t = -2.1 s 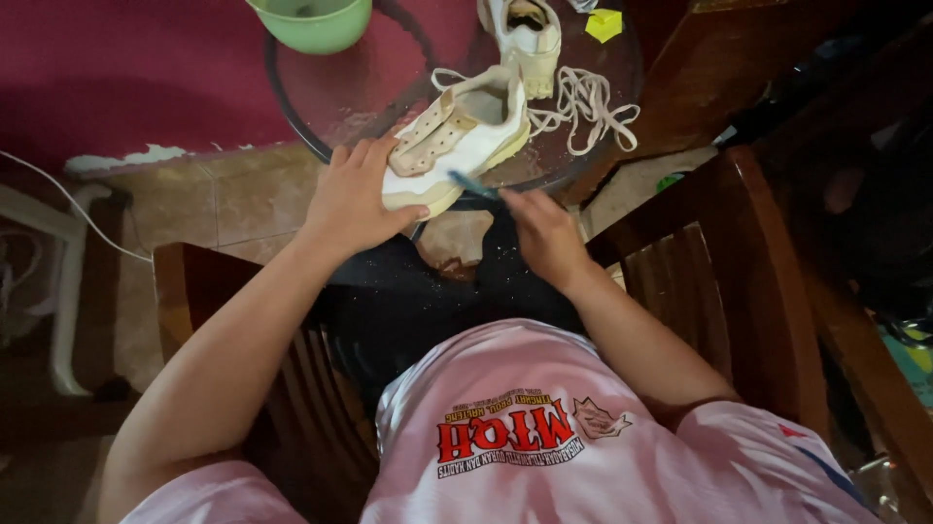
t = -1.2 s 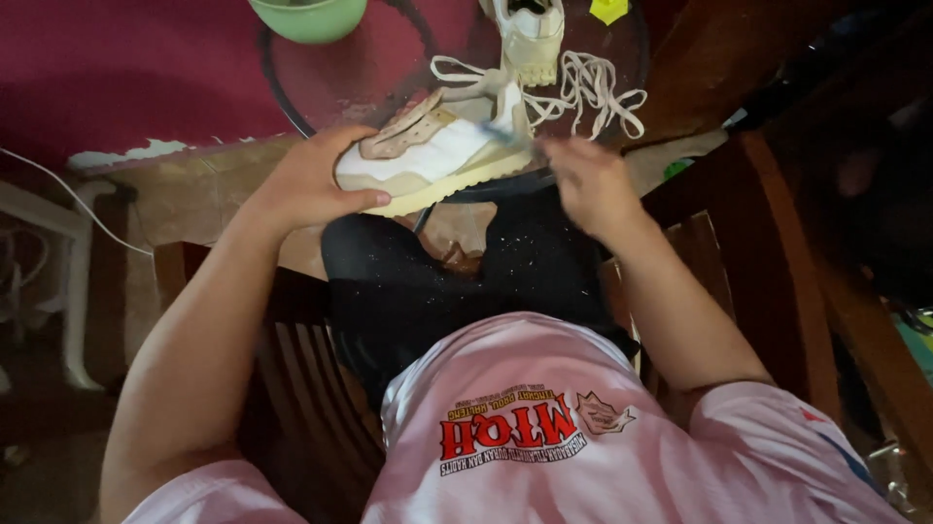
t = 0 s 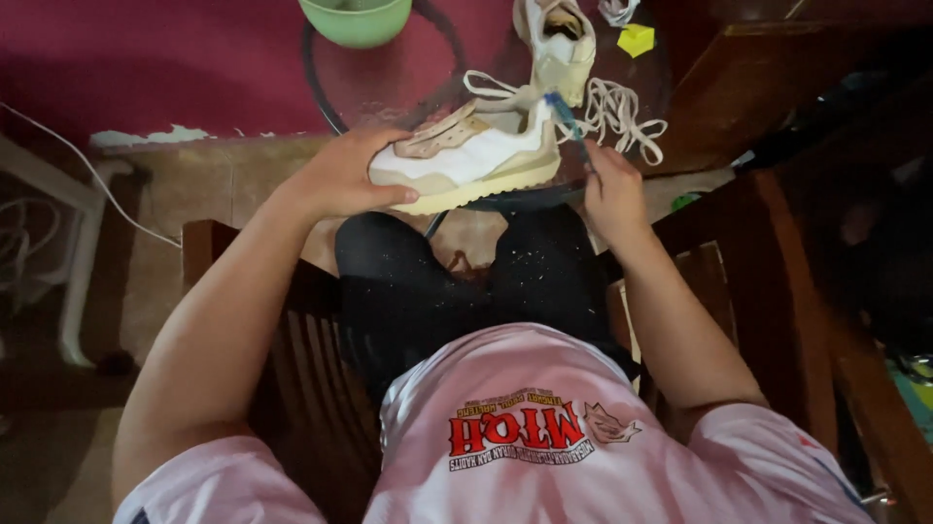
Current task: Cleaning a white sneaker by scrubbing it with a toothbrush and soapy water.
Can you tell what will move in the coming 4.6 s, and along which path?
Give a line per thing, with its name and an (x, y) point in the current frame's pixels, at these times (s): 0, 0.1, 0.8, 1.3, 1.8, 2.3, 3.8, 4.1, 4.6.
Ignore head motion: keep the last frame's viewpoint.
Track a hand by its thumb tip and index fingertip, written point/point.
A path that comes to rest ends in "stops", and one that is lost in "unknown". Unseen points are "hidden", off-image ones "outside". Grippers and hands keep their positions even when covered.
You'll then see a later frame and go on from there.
white and beige sneaker: (466, 154) (466, 158) (466, 158) (465, 160) (468, 153) (472, 156) (492, 164) (495, 165) (505, 166)
blue toothbrush: (574, 128) (581, 122) (562, 134) (575, 141) (576, 147) (542, 167) (483, 168) (475, 185) (497, 169)
left hand: (409, 202)/(408, 137) (408, 206)/(407, 138) (406, 203)/(405, 138) (407, 203)/(406, 139) (418, 204)/(409, 138) (434, 229)/(407, 130) (435, 214)/(414, 145) (438, 220)/(419, 145) (454, 226)/(430, 148)
right hand: (590, 168)/(582, 142) (599, 161)/(589, 135) (583, 164)/(574, 144) (596, 166)/(587, 152) (596, 165)/(587, 153) (564, 188)/(550, 169) (522, 209)/(492, 175) (518, 217)/(491, 190) (538, 201)/(512, 177)

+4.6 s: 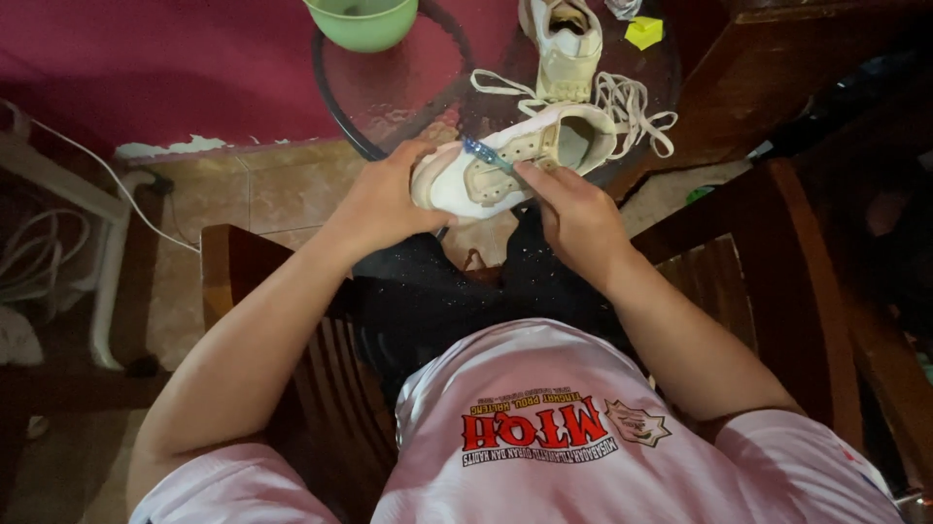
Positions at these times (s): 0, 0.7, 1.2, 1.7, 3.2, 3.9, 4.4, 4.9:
blue toothbrush: (504, 164) (474, 208) (533, 157) (504, 137) (515, 120) (545, 113) (537, 102) (558, 125)
left hand: (462, 222)/(437, 146) (449, 211)/(445, 135) (465, 193)/(454, 132) (465, 201)/(449, 144) (458, 197)/(452, 143) (460, 198)/(455, 146) (465, 190)/(453, 148) (464, 196)/(453, 156)
right hand: (546, 195)/(519, 172) (520, 227)/(491, 211) (564, 179)/(542, 156) (566, 150)/(513, 133) (550, 126)/(526, 107) (573, 113)/(552, 100) (576, 102)/(542, 96) (595, 127)/(563, 127)

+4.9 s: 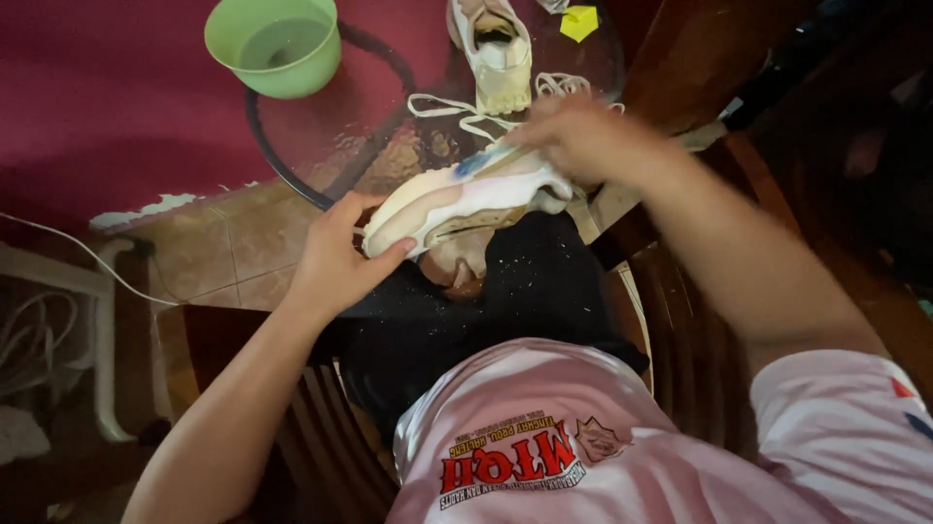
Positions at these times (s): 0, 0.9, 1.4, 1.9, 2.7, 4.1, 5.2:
white and beige sneaker: (464, 201) (468, 193) (469, 195) (466, 197) (459, 205) (460, 185) (440, 191)
blue toothbrush: (496, 151) (524, 131) (520, 149) (584, 101) (433, 173) outside (310, 20)
right hand: (532, 148)/(503, 151) (570, 134)/(526, 121) (557, 146)/(521, 136) (622, 101)/(590, 99) (481, 166)/(443, 164) outside outside

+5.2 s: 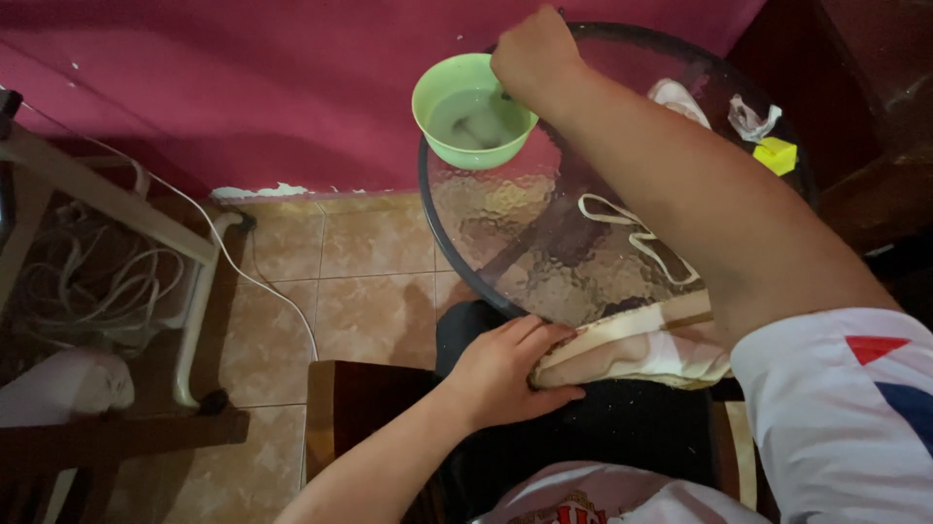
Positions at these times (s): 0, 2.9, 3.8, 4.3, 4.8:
white and beige sneaker: (641, 344) (554, 264) (587, 267) (593, 283) (599, 289)
blue toothbrush: (506, 96) hidden (666, 331) (699, 301) (682, 300)
left hand: (579, 397)/(573, 332) (491, 297)/(468, 250) (534, 345)/(511, 274) (545, 363)/(514, 290) (556, 370)/(518, 291)
right hand: (520, 68)/(517, 74) (631, 146)/(638, 118) (677, 361)/(670, 341) (707, 339)/(702, 312) (693, 342)/(685, 316)

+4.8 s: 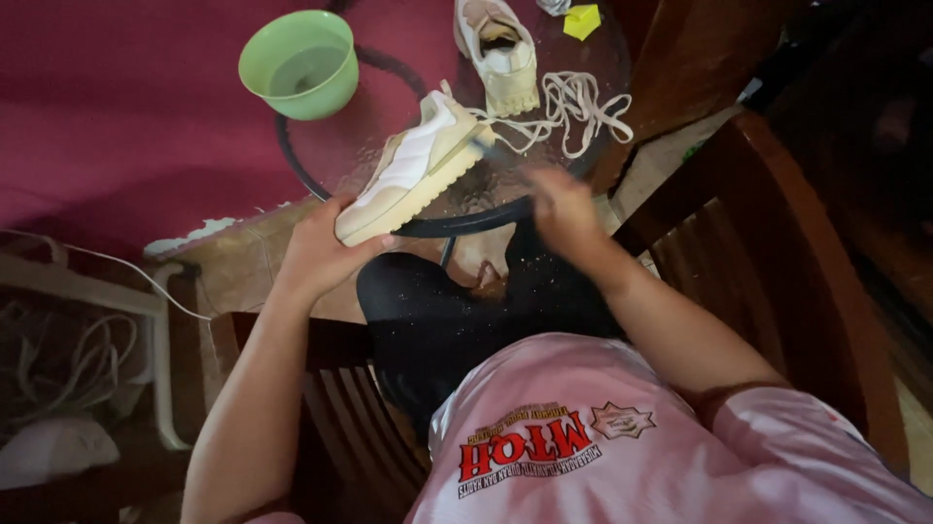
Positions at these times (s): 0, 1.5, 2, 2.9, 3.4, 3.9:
blue toothbrush: (507, 163) (484, 141) (481, 173) (510, 143) (513, 156) (516, 158)
left hand: (397, 245)/(359, 198) (388, 246)/(356, 202) (366, 254)/(344, 197) (362, 262)/(349, 195) (365, 260)/(349, 195) (364, 253)/(344, 194)
right hand: (531, 196)/(516, 176) (518, 182)/(496, 164) (517, 200)/(498, 185) (525, 182)/(515, 162) (528, 190)/(518, 170) (533, 192)/(523, 167)

